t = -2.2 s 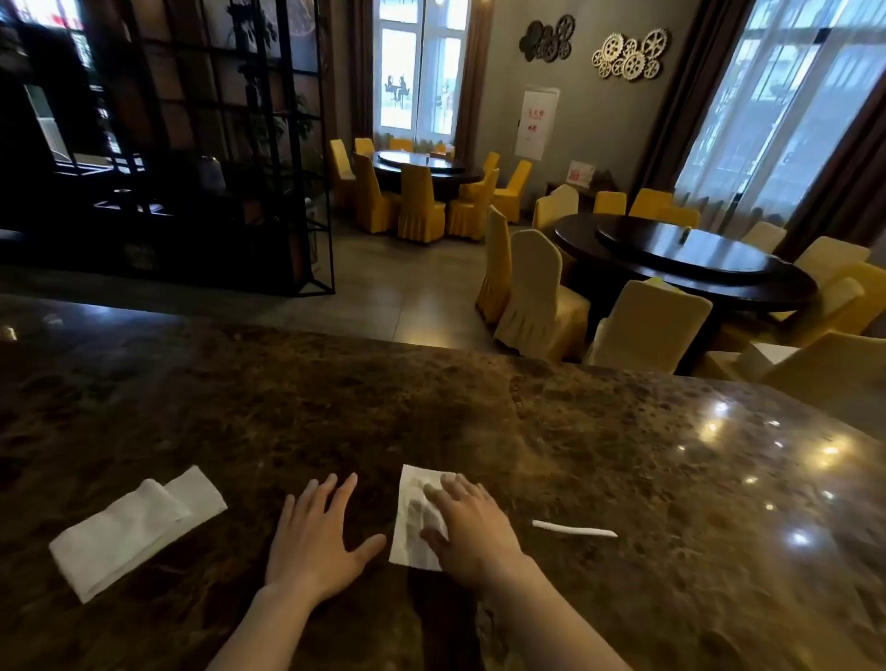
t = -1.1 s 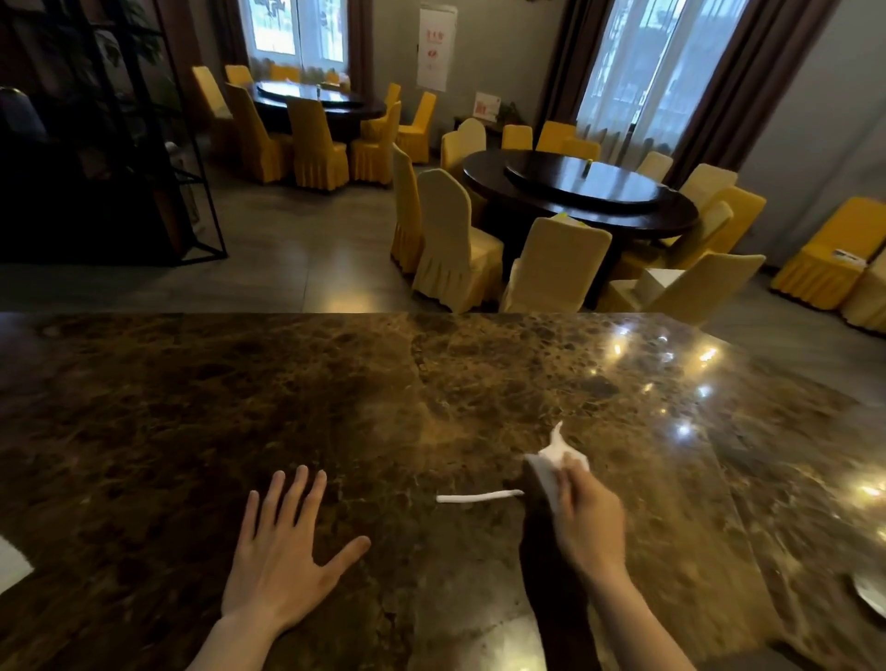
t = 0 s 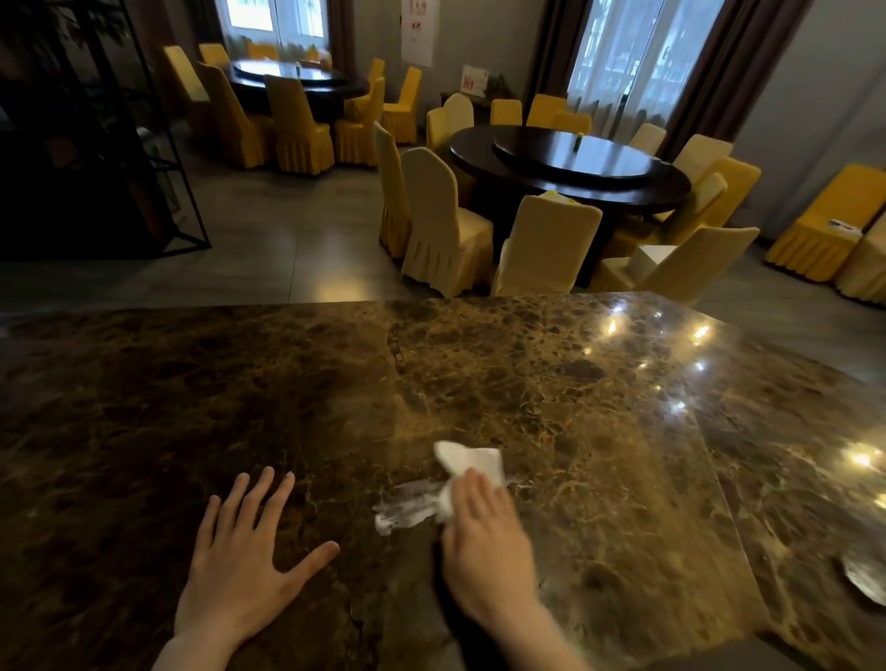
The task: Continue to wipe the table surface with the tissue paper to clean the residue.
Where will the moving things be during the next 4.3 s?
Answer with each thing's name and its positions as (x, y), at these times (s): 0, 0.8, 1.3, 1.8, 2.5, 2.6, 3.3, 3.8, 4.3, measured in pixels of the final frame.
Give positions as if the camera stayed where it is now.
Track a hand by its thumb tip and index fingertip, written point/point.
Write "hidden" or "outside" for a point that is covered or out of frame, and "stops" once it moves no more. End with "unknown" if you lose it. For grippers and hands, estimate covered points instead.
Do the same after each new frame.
white tissue paper: (468, 473) (461, 469) (492, 479) (469, 478) (394, 506) (403, 514) (491, 494) (584, 478) (442, 496)
right hand: (450, 511)/(463, 466) (425, 509)/(447, 463) (489, 523)/(479, 488) (483, 491)/(472, 481) (368, 537)/(359, 532) (381, 550)/(369, 543) (493, 506)/(486, 488) (597, 481)/(586, 464) (450, 506)/(438, 491)

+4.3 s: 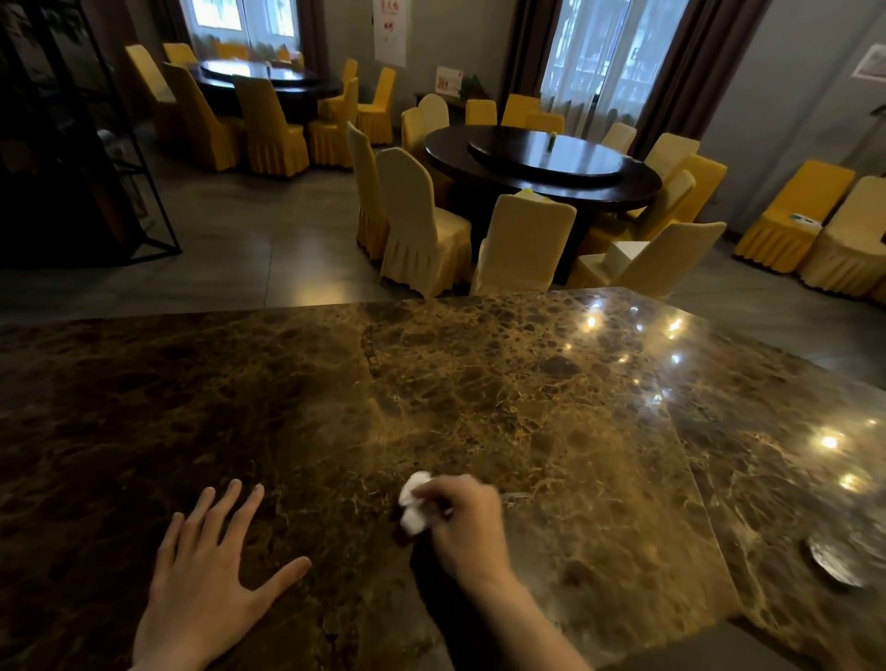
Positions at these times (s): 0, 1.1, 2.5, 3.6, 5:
white tissue paper: (417, 501) (452, 492) hidden (474, 478) (377, 481)
right hand: (425, 510)/(412, 496) (431, 515)/(436, 522) (424, 462)/(413, 462) (479, 491)/(466, 486) (382, 497)/(366, 499)

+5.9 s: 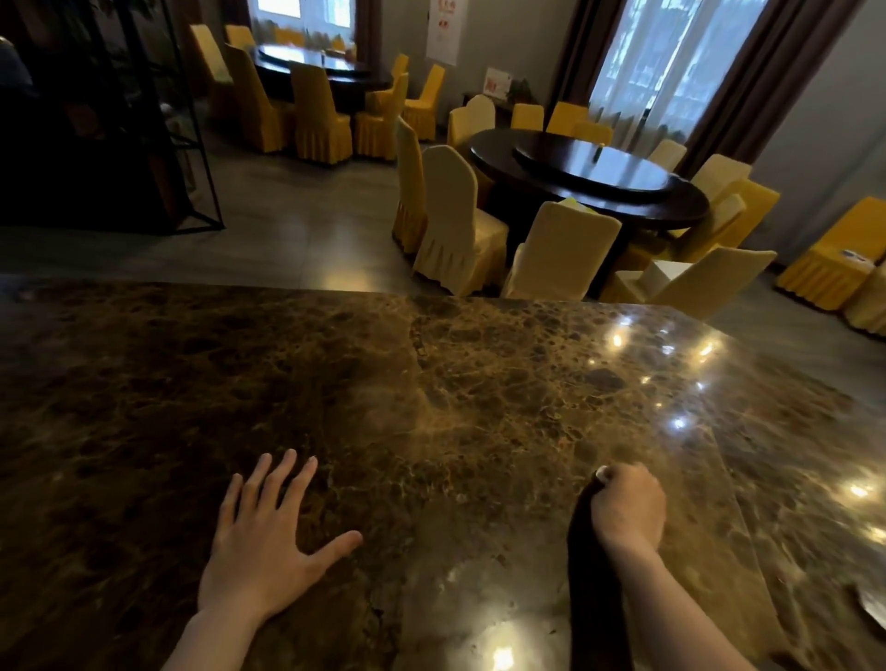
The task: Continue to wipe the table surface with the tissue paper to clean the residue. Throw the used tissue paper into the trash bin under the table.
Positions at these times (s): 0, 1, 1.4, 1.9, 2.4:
white tissue paper: (604, 475) (429, 486) (435, 565) outside outside
left hand: (356, 531)/(311, 450) (358, 533)/(313, 452) (359, 539)/(322, 465) (396, 650)/(339, 537) (398, 669)/(338, 557)
right hand: (611, 488)/(605, 488) (445, 508)/(417, 496) (433, 572)/(426, 543) outside outside

